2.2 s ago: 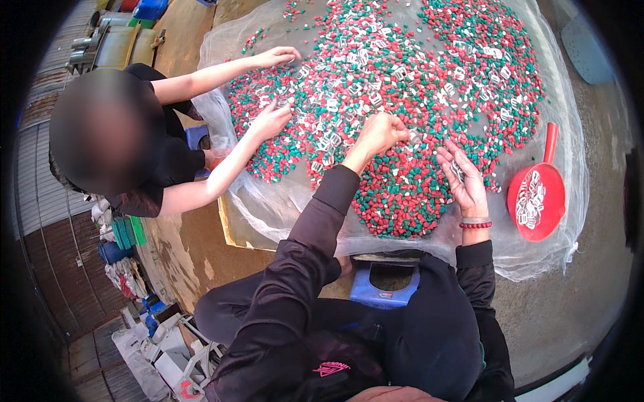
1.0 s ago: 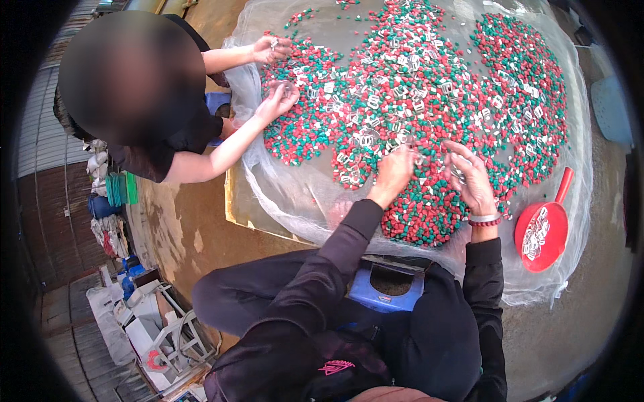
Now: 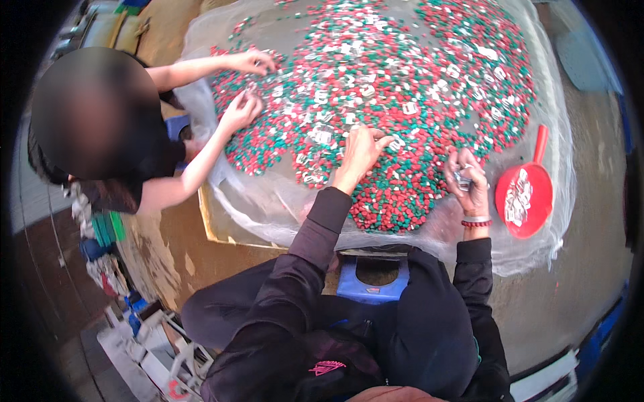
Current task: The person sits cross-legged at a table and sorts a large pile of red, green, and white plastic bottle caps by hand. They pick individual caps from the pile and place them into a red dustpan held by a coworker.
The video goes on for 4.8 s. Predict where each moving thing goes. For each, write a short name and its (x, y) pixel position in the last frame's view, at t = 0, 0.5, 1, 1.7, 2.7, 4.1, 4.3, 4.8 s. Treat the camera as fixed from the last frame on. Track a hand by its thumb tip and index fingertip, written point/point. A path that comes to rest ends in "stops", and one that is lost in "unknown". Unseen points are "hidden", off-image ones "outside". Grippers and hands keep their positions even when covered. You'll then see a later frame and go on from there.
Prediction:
handful of silver metal buckles: (462, 179) (432, 178) (543, 201) hidden hidden hidden hidden hidden
left hand: (390, 139)/(383, 138) (431, 174)/(433, 165) (388, 121)/(381, 112) (364, 147)/(357, 128) (364, 132)/(363, 121) (391, 143)/(382, 137) (390, 140)/(380, 133) (366, 135)/(360, 133)
right hand: (463, 168)/(460, 161) (445, 149)/(424, 138) (558, 192)/(551, 188) (387, 136)/(377, 115) (403, 164)/(400, 156) (425, 156)/(430, 153) (434, 145)/(435, 138) (402, 149)/(406, 149)

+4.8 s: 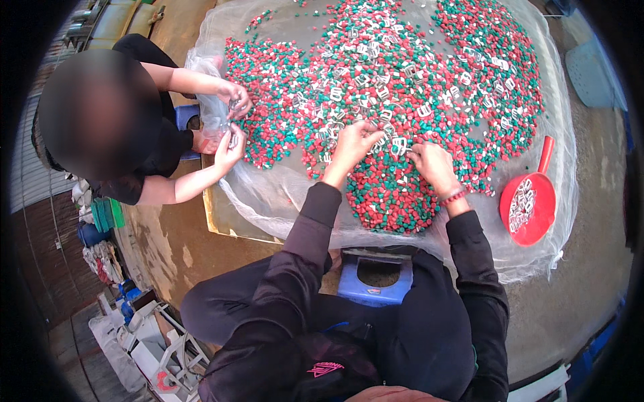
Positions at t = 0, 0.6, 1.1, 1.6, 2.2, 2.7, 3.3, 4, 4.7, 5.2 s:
handful of silver metal buckles: hidden (429, 150) (435, 166) (439, 168) (452, 161) (448, 154) (443, 145) (441, 151) (440, 157) (440, 162)
handful of silver metal buckles: hidden (372, 146) (403, 147) (383, 145) (355, 141) hidden hidden (337, 151) (355, 149) hidden
left hand: (377, 135)/(371, 133) (380, 129)/(385, 131) (422, 161)/(420, 163) (412, 148)/(414, 143) (345, 114)/(359, 123) (400, 148)/(396, 141) (390, 123)/(393, 116) (348, 130)/(353, 129) (366, 133)/(365, 132) (387, 127)/(381, 118)
right hand: (412, 152)/(415, 151) (436, 151)/(433, 163) (435, 154)/(434, 164) (436, 150)/(430, 146) (457, 137)/(451, 145) (423, 124)/(424, 118) (452, 117)/(442, 132) (406, 149)/(408, 142) (439, 131)/(430, 136) (435, 140)/(440, 140)

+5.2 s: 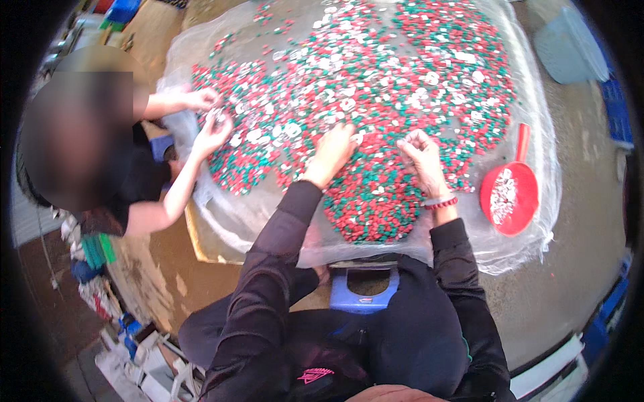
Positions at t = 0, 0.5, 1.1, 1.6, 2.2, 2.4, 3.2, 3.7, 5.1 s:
handful of silver metal buckles: (413, 168) (413, 171) (510, 193) hidden hidden hidden hidden hidden hidden
small bunch of silver metal buckles: hidden hidden hidden hidden (406, 155) (411, 163) (397, 179) (395, 184) (412, 184)
left hand: (357, 138)/(350, 131) (414, 173)/(419, 161) (432, 110)/(433, 94) (460, 79)/(473, 73) (385, 147)/(396, 128) (377, 144)/(389, 132) (382, 173)/(382, 171) (389, 170)/(389, 167) (392, 187)/(388, 177)
right hand: (406, 146)/(411, 145) (426, 149)/(407, 141) (532, 180)/(544, 177) (469, 117)/(480, 80) (411, 153)/(408, 136) (424, 152)/(415, 145) (414, 174)/(403, 173) (404, 186)/(398, 179) (424, 178)/(418, 173)

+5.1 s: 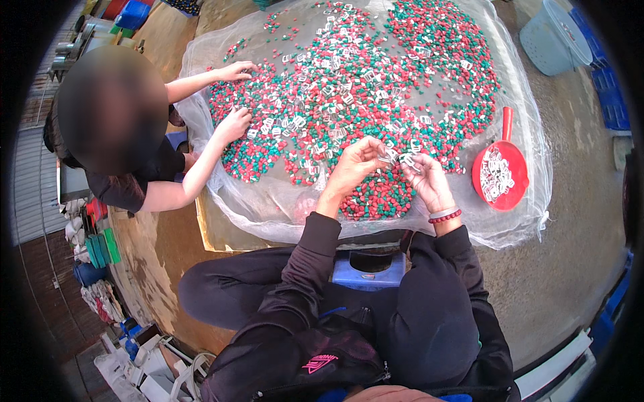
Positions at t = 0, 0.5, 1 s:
small bunch of silver metal buckles: (404, 160) (402, 164) (392, 156)
right hand: (416, 156)/(411, 153) (415, 150)/(396, 151) (397, 161)/(392, 159)

